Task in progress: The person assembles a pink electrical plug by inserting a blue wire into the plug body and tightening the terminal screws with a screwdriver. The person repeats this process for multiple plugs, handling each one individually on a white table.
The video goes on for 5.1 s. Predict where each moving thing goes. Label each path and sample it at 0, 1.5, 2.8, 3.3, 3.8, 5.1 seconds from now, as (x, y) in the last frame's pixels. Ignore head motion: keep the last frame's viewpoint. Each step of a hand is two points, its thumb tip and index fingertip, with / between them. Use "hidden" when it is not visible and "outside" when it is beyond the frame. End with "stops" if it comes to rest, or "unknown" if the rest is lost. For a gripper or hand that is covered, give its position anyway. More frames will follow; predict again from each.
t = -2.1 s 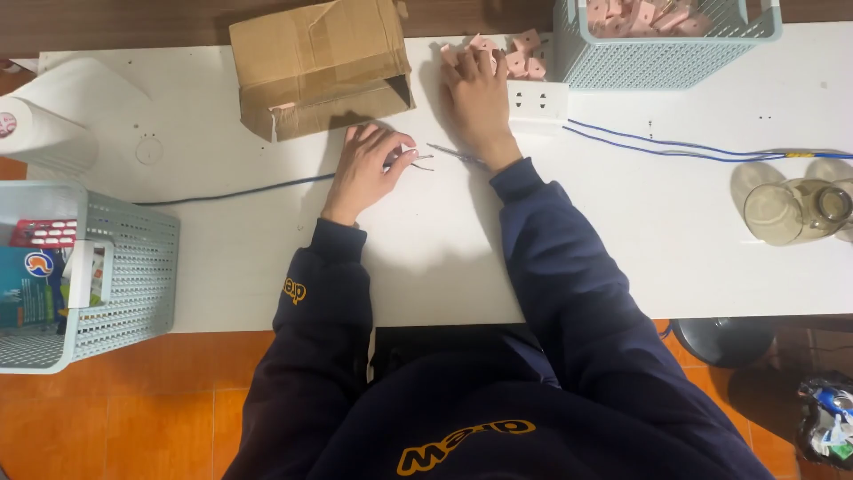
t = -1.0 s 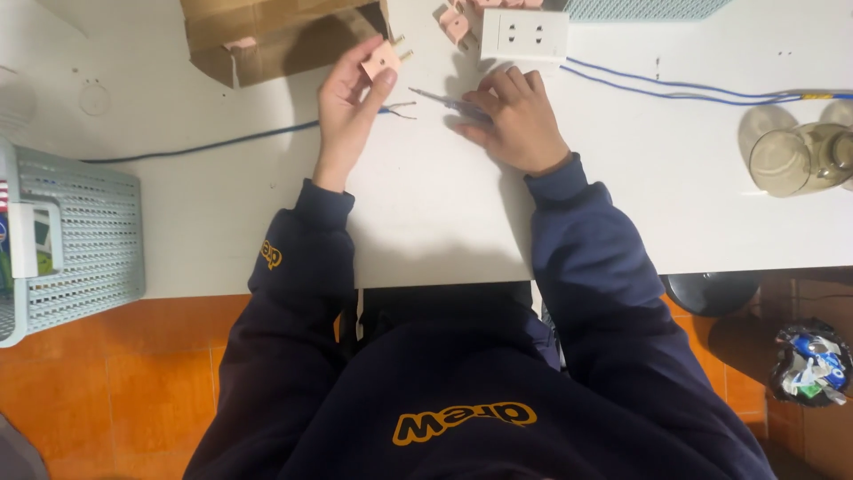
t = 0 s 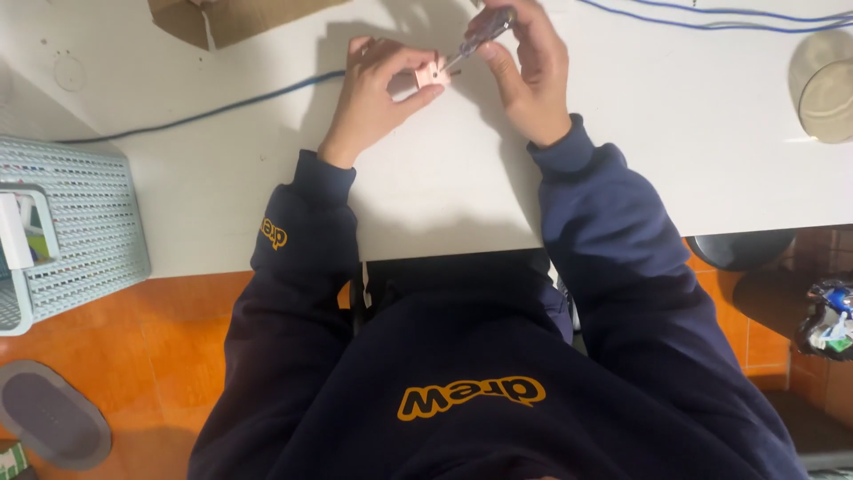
clear-handled screwdriver: (480, 37) (455, 62) (452, 63) (453, 53) (450, 63) (450, 53)
left hand: (439, 87)/(433, 64) (456, 105)/(439, 88) (451, 95)/(431, 93) (453, 99)/(430, 85) (454, 95)/(440, 78) (457, 91)/(432, 83)
right hand: (483, 40)/(486, 9) (443, 74)/(442, 45) (435, 79)/(433, 50) (455, 60)/(446, 35) (443, 67)/(433, 48) (460, 50)/(446, 23)

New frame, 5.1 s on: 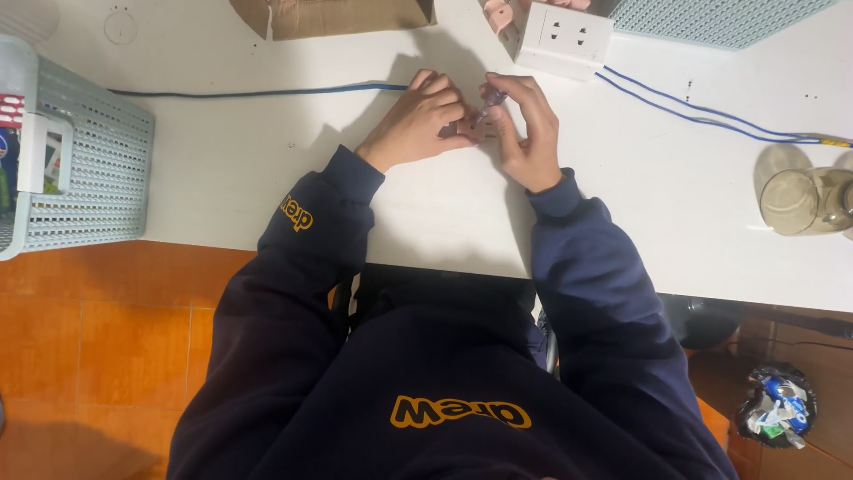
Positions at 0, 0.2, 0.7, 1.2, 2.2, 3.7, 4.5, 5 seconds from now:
pink plug body with metal pins: (469, 128) (473, 129) (475, 126) (470, 125) (475, 119) (432, 60) (440, 56) (452, 92)
pink plug cover: (469, 127) (473, 127) (478, 125) (473, 124) (478, 118) (430, 61) (435, 57) (449, 90)
clear-handled screwdriver: (488, 105) (491, 105) (500, 102) (492, 104) (499, 91) (510, 144) (495, 126) (513, 125)
left hand: (478, 139)/(458, 127) (475, 144)/(456, 130) (476, 144)/(464, 125) (476, 141)/(460, 124) (475, 132)/(458, 122) (414, 42)/(427, 45) (423, 38)/(439, 36) (447, 71)/(459, 65)
right hand: (498, 105)/(490, 80) (486, 108)/(487, 88) (501, 109)/(493, 80) (487, 107)/(488, 82) (494, 98)/(502, 64) (481, 134)/(475, 132) (473, 118)/(466, 107) (494, 113)/(493, 96)

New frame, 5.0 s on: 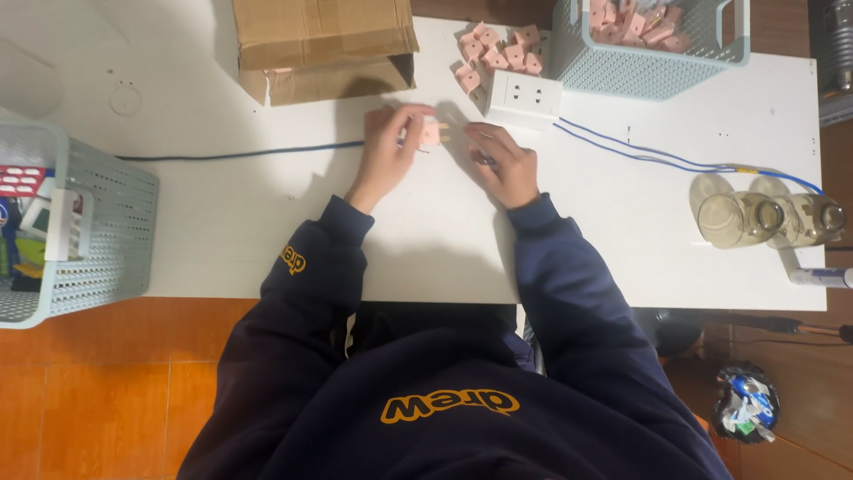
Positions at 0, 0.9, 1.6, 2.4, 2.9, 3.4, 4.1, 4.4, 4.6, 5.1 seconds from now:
pink plug body with metal pins: (428, 133) (443, 177) (456, 162) (468, 185) (472, 174) (470, 161) (463, 153) stops
pink plug cover: (428, 133) (459, 160) (495, 114) stops
clear-handled screwdriver: (485, 160) hidden (511, 118) (500, 165) (507, 149) (500, 135) (486, 130) (487, 129) (487, 129) (529, 99)
blue wire with stripped ends: (264, 151) (264, 151) (264, 151) (264, 151) (264, 151) (264, 151) (264, 151) (264, 151) (264, 151) (304, 132)
left hand: (423, 115)/(433, 110) (438, 144)/(446, 135) (463, 169)/(453, 159) (469, 187)/(459, 181) (475, 176)/(462, 172) (475, 163)/(458, 160) (472, 161)/(447, 155) (469, 161)/(448, 153) (465, 162)/(447, 152) (453, 128)/(449, 120)
right hand: (468, 150)/(465, 135) (452, 177)/(458, 158) (508, 118)/(505, 113) (504, 171)/(506, 145) (517, 154)/(518, 129) (510, 139)/(507, 114) (482, 135)/(483, 110) (479, 134)/(480, 109) (481, 137)/(482, 109) (531, 101)/(546, 95)

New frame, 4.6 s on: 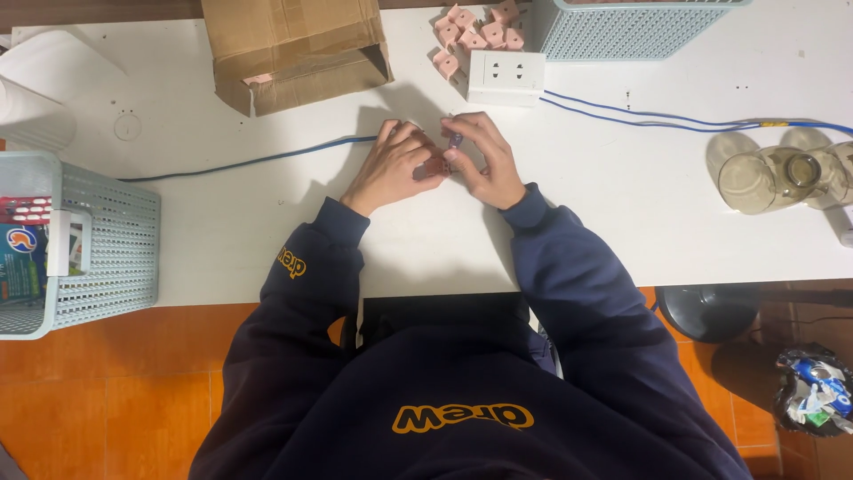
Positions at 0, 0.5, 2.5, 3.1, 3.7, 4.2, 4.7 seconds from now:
pink plug body with metal pins: (437, 165) (438, 167) (438, 167) (439, 163) (440, 159) (422, 153) (422, 153)
clear-handled screwdriver: (453, 141) (492, 104) hidden hidden hidden (461, 95) (461, 95)
blue wire with stripped ends: (264, 157) (276, 164) hidden (276, 163) (275, 160) (300, 154) (245, 156)
left hand: (447, 174)/(427, 165) (426, 141)/(420, 134) unknown
right hand: (448, 149)/(444, 121) (495, 106)/(510, 98) unknown

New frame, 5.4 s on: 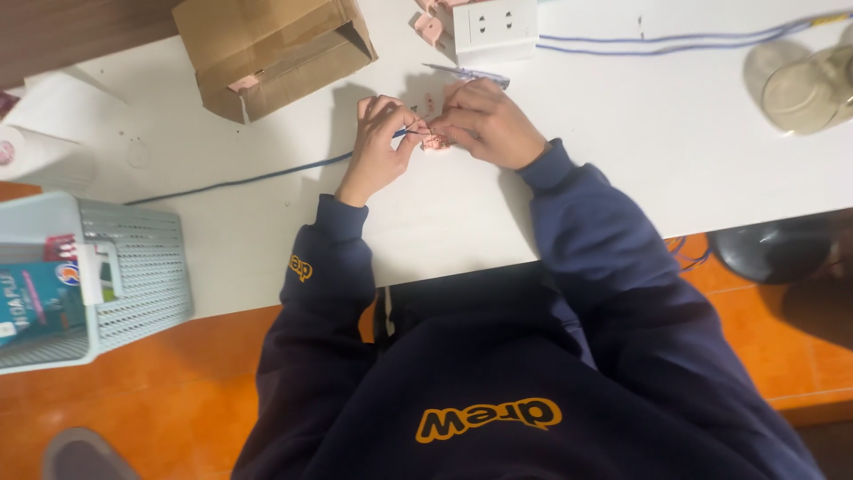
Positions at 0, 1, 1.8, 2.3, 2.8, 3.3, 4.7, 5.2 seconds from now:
clear-handled screwdriver: (469, 75) hidden hidden hidden hidden hidden hidden (469, 117)
left hand: (414, 128)/(413, 132) (417, 123)/(395, 146) (422, 127)/(398, 150) (443, 150)/(418, 131) (425, 152)/(428, 134) (424, 151)/(432, 137) (430, 152)/(426, 143) (429, 153)/(427, 142)
right hand: (436, 133)/(431, 126) (442, 121)/(445, 117) (435, 130)/(440, 126) (436, 136)/(440, 133) (442, 137)/(440, 138) (450, 135)/(449, 134) unknown

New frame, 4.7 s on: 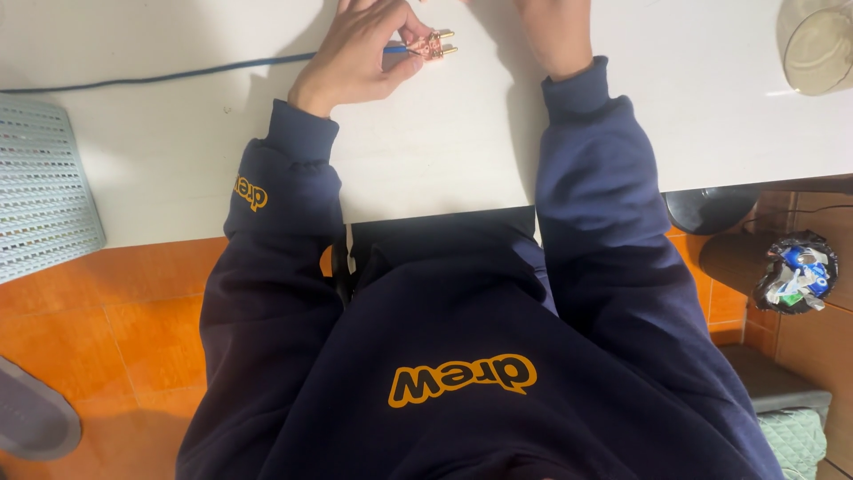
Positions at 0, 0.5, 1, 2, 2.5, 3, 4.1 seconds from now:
clear-handled screwdriver: hidden (467, 17) (467, 31) (466, 31) (466, 3) (459, 4) (439, 6)

